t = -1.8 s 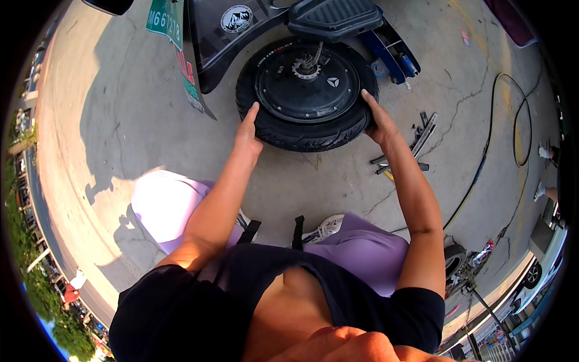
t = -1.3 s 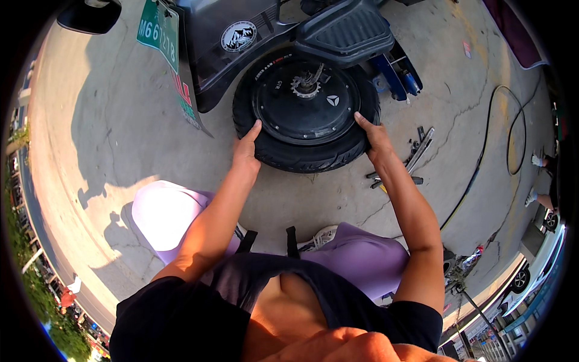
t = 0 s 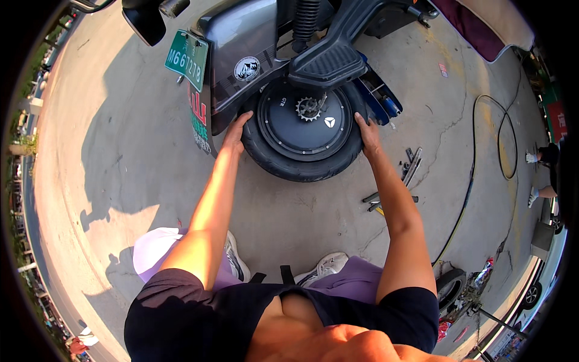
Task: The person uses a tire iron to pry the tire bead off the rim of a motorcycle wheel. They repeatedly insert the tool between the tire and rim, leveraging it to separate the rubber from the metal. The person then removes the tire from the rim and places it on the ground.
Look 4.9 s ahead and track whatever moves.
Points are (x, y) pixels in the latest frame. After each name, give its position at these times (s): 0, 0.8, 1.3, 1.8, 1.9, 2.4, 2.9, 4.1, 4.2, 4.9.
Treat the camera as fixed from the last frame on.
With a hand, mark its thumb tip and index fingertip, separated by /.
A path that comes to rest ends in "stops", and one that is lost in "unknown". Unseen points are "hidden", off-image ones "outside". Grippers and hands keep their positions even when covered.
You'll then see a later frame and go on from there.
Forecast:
black scooter wheel with tire and hub motor: (304, 125) (300, 123) (302, 123) (303, 122) (306, 119) (303, 119) (303, 120) (295, 113) stops
left hand: (250, 113)/(254, 114) (265, 146)/(257, 143) (287, 160)/(268, 148) (284, 155)/(263, 145) (286, 154)/(264, 145) (277, 147)/(264, 139) (258, 132)/(261, 130) (268, 139)/(275, 140) (269, 139)/(276, 141) (221, 147)/(249, 138)
right hand: (357, 114)/(356, 116) (350, 125)/(350, 130) (342, 144)/(340, 143) (338, 144)/(336, 148) (337, 141)/(340, 145) (341, 138)/(344, 146) (343, 132)/(346, 142) (323, 127)/(317, 121) (325, 128)/(319, 123) (332, 130)/(328, 126)

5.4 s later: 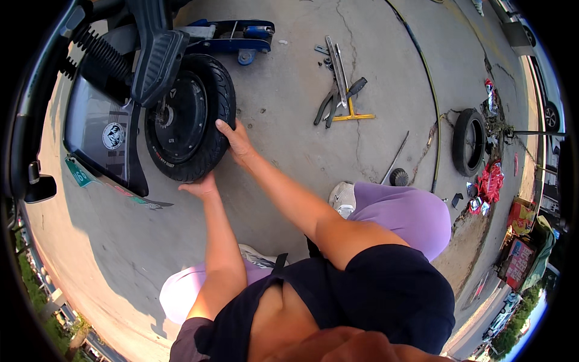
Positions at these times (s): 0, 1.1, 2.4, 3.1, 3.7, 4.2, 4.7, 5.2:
black scooter wheel with tire and hub motor: (189, 118) (204, 118) (198, 116) (202, 117) (193, 118) (195, 116) stops
flat silver tire iron: (337, 72) (337, 72) (337, 72) (337, 72) (337, 72) (337, 72) (344, 61) (348, 67)
left hand: (177, 189)/(185, 161) (159, 170)/(176, 149) (189, 162)/(193, 144) (213, 142)/(219, 128) (216, 138)/(222, 127) (216, 141)/(221, 131) (218, 140)/(221, 132) (220, 137)/(223, 129)
right hand: (220, 121)/(219, 114) (244, 61)/(234, 70) (230, 64)/(238, 63) (250, 77)/(241, 80) (238, 65)/(233, 81) (294, 81)/(302, 75) (350, 72)/(353, 66) (349, 89)/(346, 86)

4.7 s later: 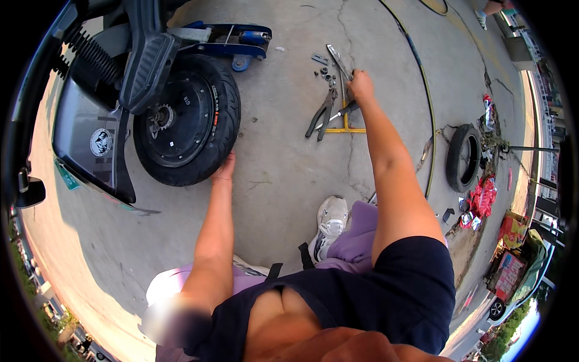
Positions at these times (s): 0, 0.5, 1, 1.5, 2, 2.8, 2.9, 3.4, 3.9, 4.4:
black scooter wheel with tire and hub motor: (186, 119) (188, 118) (185, 120) (176, 122) (165, 123) (172, 127) (180, 124) (172, 131) (170, 130) (177, 124)
flat silver tire iron: (344, 70) (347, 77) (347, 77) (347, 77) (347, 77) (345, 75) (346, 76) (349, 81) (374, 86) (385, 103)
dark-handled pliers: (322, 115) (322, 115) (322, 115) (307, 111) (300, 116) stops
left hand: (209, 146)/(213, 138) (211, 142)/(215, 134) (213, 147)/(217, 142) (206, 151)/(211, 146) (197, 157)/(203, 152) (204, 166)/(206, 163) (208, 165)/(215, 162) (207, 165)/(210, 163) (200, 170)/(204, 169) (184, 178)/(192, 168)
right hand: (349, 81)/(352, 76) (347, 99)/(344, 96) (333, 119)/(338, 115) (291, 125)/(296, 117) (371, 165)/(370, 164) (359, 108)/(365, 102) (360, 104)/(369, 98) (350, 89)/(356, 86) (366, 105)/(372, 104) (376, 125)/(385, 118)

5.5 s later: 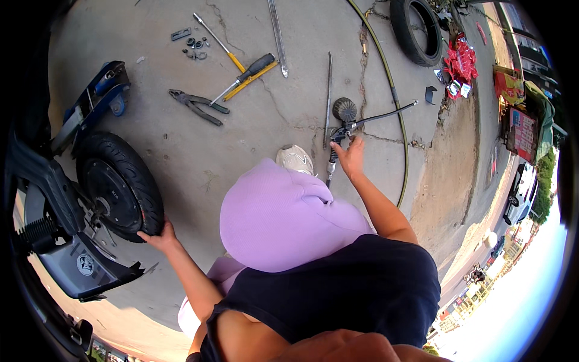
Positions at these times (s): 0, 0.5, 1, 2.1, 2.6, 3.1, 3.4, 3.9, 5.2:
black scooter wheel with tire and hub motor: (119, 186) (120, 186) (119, 188) (123, 188) (104, 198) stops
tire inflator with round gauge and hose: (343, 129) (364, 127) stops
left hand: (137, 231)/(142, 215) (137, 235)/(142, 217) (138, 226)/(151, 207) (139, 254)/(154, 237) (167, 244)/(172, 233) (166, 259)/(168, 246) (179, 273)/(178, 259) (273, 288)/(285, 278) outside
right hand: (332, 145)/(348, 139) (350, 142)/(363, 138) (330, 151)/(336, 151) (97, 137)/(117, 117) (300, 114)/(308, 120) (321, 138)/(336, 147) (326, 135)/(335, 146) (269, 213)/(256, 205) (509, 187)/(499, 184)

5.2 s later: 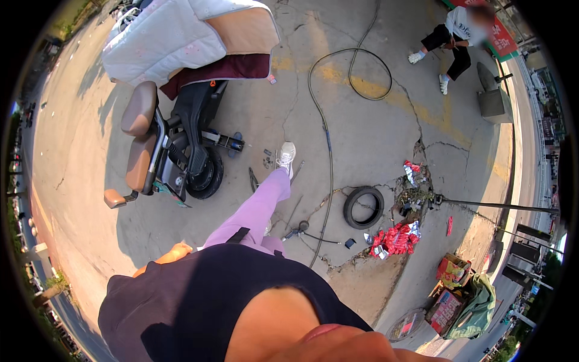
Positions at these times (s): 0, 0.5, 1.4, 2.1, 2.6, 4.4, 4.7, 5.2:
left hand: (191, 248)/(192, 249) (228, 167)/(227, 170) (261, 100)/(263, 106) outside outside outside outside outside
right hand: (322, 273)/(321, 272) (365, 157)/(364, 158) (382, 31)/(382, 34) outside outside outside outside outside

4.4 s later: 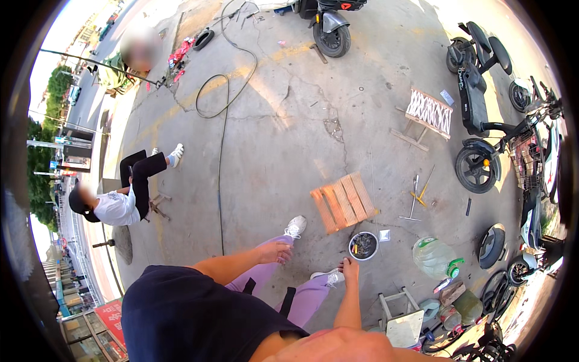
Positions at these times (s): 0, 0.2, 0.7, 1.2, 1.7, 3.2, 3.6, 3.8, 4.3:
left hand: (286, 248)/(291, 250) (280, 270)/(288, 275) (274, 266)/(283, 272) (270, 260)/(277, 267) (269, 260)/(275, 267) (271, 260)/(280, 267) (276, 260)/(285, 266) (268, 268)/(277, 271) (203, 194)/(209, 195)
right hand: (344, 259)/(342, 259) (328, 255)/(327, 255) (348, 259)/(348, 258) (342, 246)/(344, 243) (345, 247)/(349, 243) (366, 247)/(366, 249) (359, 272)/(358, 272) (343, 279)/(344, 279) (345, 284)/(351, 284)

